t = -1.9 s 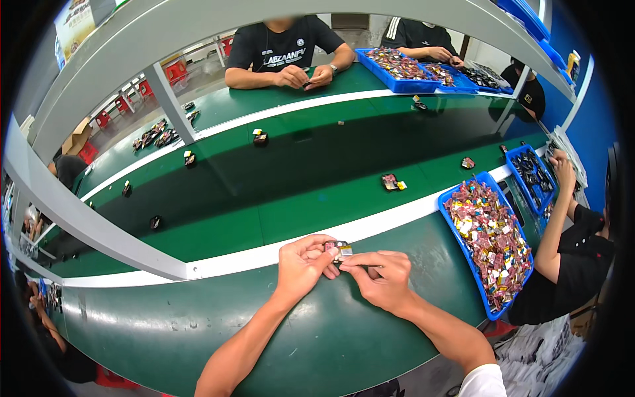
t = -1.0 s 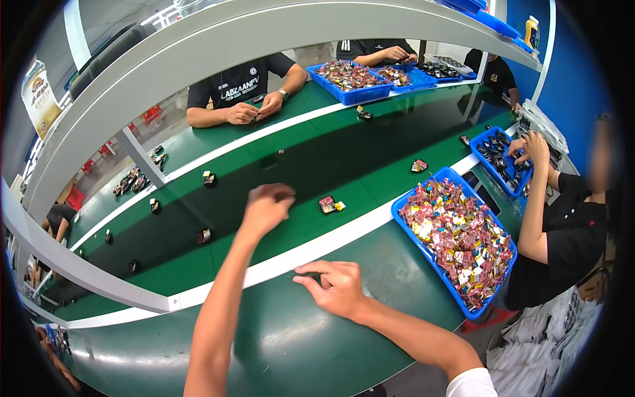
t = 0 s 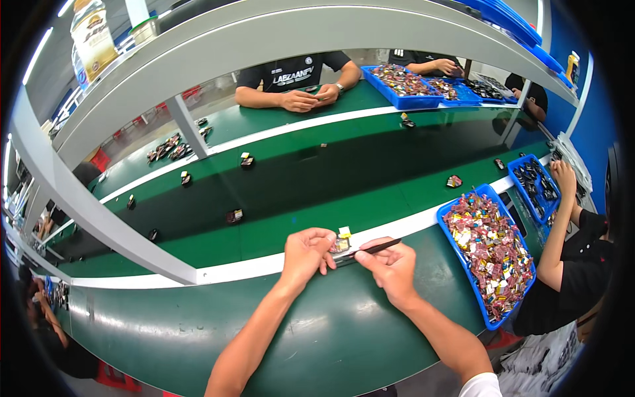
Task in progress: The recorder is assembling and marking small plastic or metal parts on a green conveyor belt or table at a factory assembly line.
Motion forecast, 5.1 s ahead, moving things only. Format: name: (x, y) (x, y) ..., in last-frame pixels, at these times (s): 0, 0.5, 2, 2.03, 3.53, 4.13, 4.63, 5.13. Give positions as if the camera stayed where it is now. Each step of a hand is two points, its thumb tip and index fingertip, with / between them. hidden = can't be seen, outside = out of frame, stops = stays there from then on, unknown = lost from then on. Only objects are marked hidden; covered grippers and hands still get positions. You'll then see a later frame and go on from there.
black tweezers: (371, 249) (371, 252) (371, 252) (371, 252) (374, 254) (370, 263) (369, 267) (367, 269)
black casing with circuit board: (340, 244) (338, 255) (342, 256) (342, 256) (343, 259) stops
left hand: (333, 236)/(336, 238) (335, 248)/(336, 248) (335, 249)/(339, 246) (335, 249)/(339, 246) (335, 252)/(341, 247) (335, 252)/(341, 247) (339, 256)/(343, 248) (341, 257)/(342, 250)
right hand: (360, 255)/(363, 247) (359, 256)/(364, 251) (359, 257)/(362, 250) (360, 257)/(362, 250) (360, 260)/(364, 254) (355, 266)/(359, 263) stops

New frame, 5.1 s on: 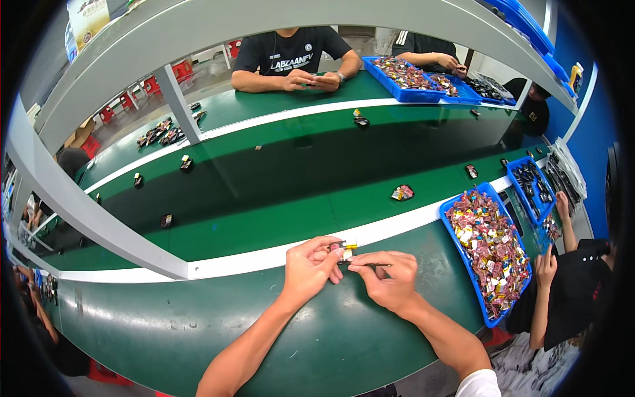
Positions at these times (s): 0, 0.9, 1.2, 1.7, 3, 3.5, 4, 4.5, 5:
black tweezers: (369, 264) (355, 262) (358, 261) (357, 261) (372, 250) (373, 251) stops
black casing with circuit board: (343, 253) (217, 206) stops
black casing with circuit board: (402, 193) (402, 193) (407, 191) (383, 202) (330, 249) (331, 250) (333, 250) stops
left hand: (341, 250)/(342, 243) (365, 191)/(368, 183) (385, 199)/(390, 193) (361, 197)/(359, 193) (332, 247)/(335, 239) (332, 249)/(333, 242) (336, 250)/(337, 242) stops
right hand: (355, 264)/(358, 262) (347, 262)/(352, 259) (348, 261)/(353, 257) (346, 262)/(352, 256) (359, 255)/(362, 248) (360, 255)/(364, 250) (363, 251)/(364, 248) (363, 253)/(363, 250) (362, 256)/(365, 248)

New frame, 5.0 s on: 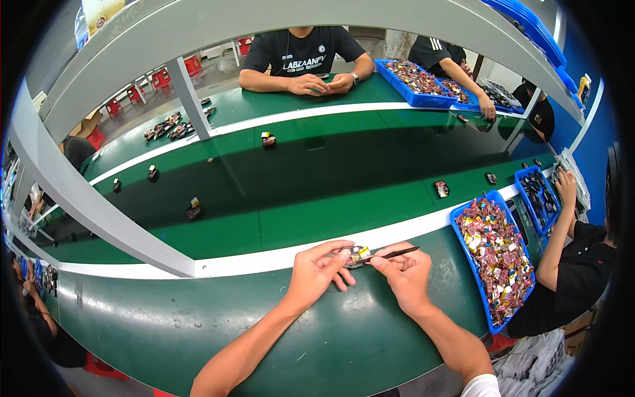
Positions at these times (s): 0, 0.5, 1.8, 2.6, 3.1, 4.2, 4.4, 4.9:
black tweezers: (390, 255) (388, 258) (387, 261) (378, 274) (374, 274) (366, 268) (365, 266) (388, 251)
black casing with circuit board: (356, 257) (355, 258) (353, 257) (352, 258) (342, 254) (230, 215) stops
black casing with circuit board: (442, 189) (442, 189) (442, 189) (442, 189) (442, 189) (375, 207) (364, 205) (346, 254)
left hand: (347, 253)/(354, 244) (346, 253)/(353, 245) (344, 253)/(352, 245) (349, 259)/(352, 247) (342, 252)/(343, 244) (384, 198)/(378, 195) (370, 197)/(365, 200) (343, 248)/(344, 248)
right hand: (374, 260)/(378, 252) (370, 262)/(375, 257) (370, 266)/(375, 260) (364, 272)/(367, 271) (361, 270)/(364, 270) (357, 269)/(364, 264) (357, 269)/(364, 265) (373, 255)/(376, 248)

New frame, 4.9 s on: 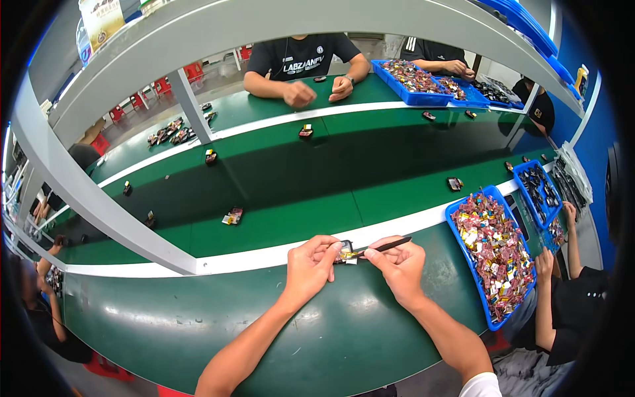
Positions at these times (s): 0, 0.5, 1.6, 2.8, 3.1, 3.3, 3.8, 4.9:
left hand: (339, 245)/(340, 245) (340, 247)/(340, 247) (343, 249)/(342, 245) (341, 248)/(341, 245) (344, 252)/(345, 246) (344, 252)/(344, 246) (343, 249)/(350, 248) (343, 251)/(352, 252)
right hand: (368, 251)/(371, 245) (367, 255)/(372, 249) (367, 255)/(370, 250) (365, 259)/(369, 253) (367, 257)/(370, 251) (366, 258)/(369, 252) (367, 258)/(371, 253) (362, 264)/(366, 259)

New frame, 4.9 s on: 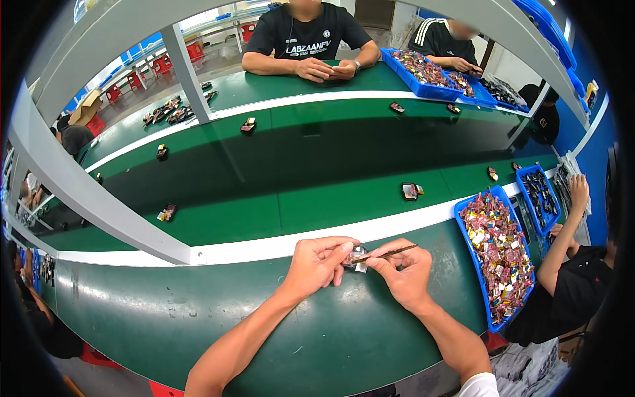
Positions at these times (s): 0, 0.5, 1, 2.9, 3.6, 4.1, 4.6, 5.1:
black tweezers: (388, 253) (387, 258) (388, 256) (381, 260) (371, 260) (373, 251) (401, 235) (398, 237)
black casing with circuit board: (355, 256) (355, 255) (353, 252) (346, 236) (259, 190) stops
black casing with circuit board: (411, 191) (411, 191) (411, 191) (411, 191) (379, 203) (377, 210) (383, 232) (375, 232)
left hand: (349, 245)/(358, 245) (349, 246)/(358, 244) (347, 242)/(354, 240) (333, 231)/(334, 226) (354, 194)/(347, 192) (344, 200)/(337, 201) (355, 224)/(356, 223) (359, 227)/(360, 224)
right hand: (369, 259)/(373, 254) (368, 260)/(371, 258) (370, 260)/(375, 255) (363, 259)/(369, 256) (360, 261)/(366, 256) (364, 253)/(371, 249) (384, 238)/(389, 233) (382, 240)/(386, 235)

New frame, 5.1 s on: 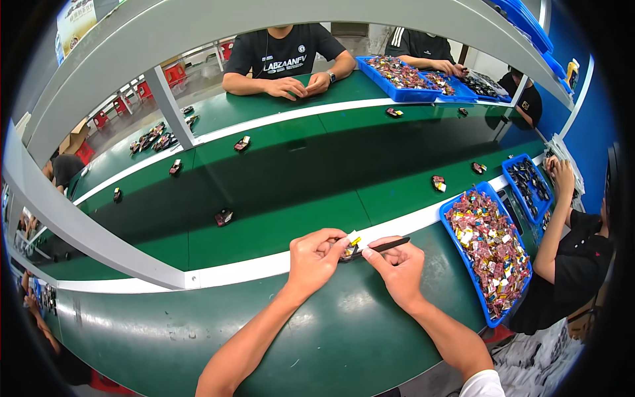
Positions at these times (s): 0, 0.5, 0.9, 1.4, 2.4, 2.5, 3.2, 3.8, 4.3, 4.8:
black tweezers: (383, 246) (385, 244) (387, 243) (386, 250) (386, 248) (386, 248) (379, 258) (376, 256) (364, 258) (362, 258)
black casing with circuit board: (349, 249) (351, 251) (353, 247) (355, 246) (352, 243) (352, 243) (351, 243) (337, 233) (275, 182) (261, 209)
black casing with circuit board: (439, 184) (439, 184) (439, 184) (439, 184) (439, 184) (439, 184) (439, 184) (439, 184) (439, 184) (383, 205)
left hand: (344, 240)/(344, 237) (346, 242)/(346, 239) (344, 241)/(349, 235) (344, 240)/(349, 234) (342, 238)/(346, 233) (342, 238)/(346, 233) (347, 243)/(349, 234) (332, 234)/(331, 226) (274, 181)/(274, 175) (381, 197)/(378, 192)
right hand: (367, 251)/(371, 246) (370, 251)/(371, 245) (372, 249)/(374, 243) (369, 252)/(373, 248) (369, 251)/(373, 246) (369, 252)/(374, 247) (363, 259)/(367, 255) (362, 256)/(366, 252) (351, 259)/(357, 255) (351, 258)/(359, 253)

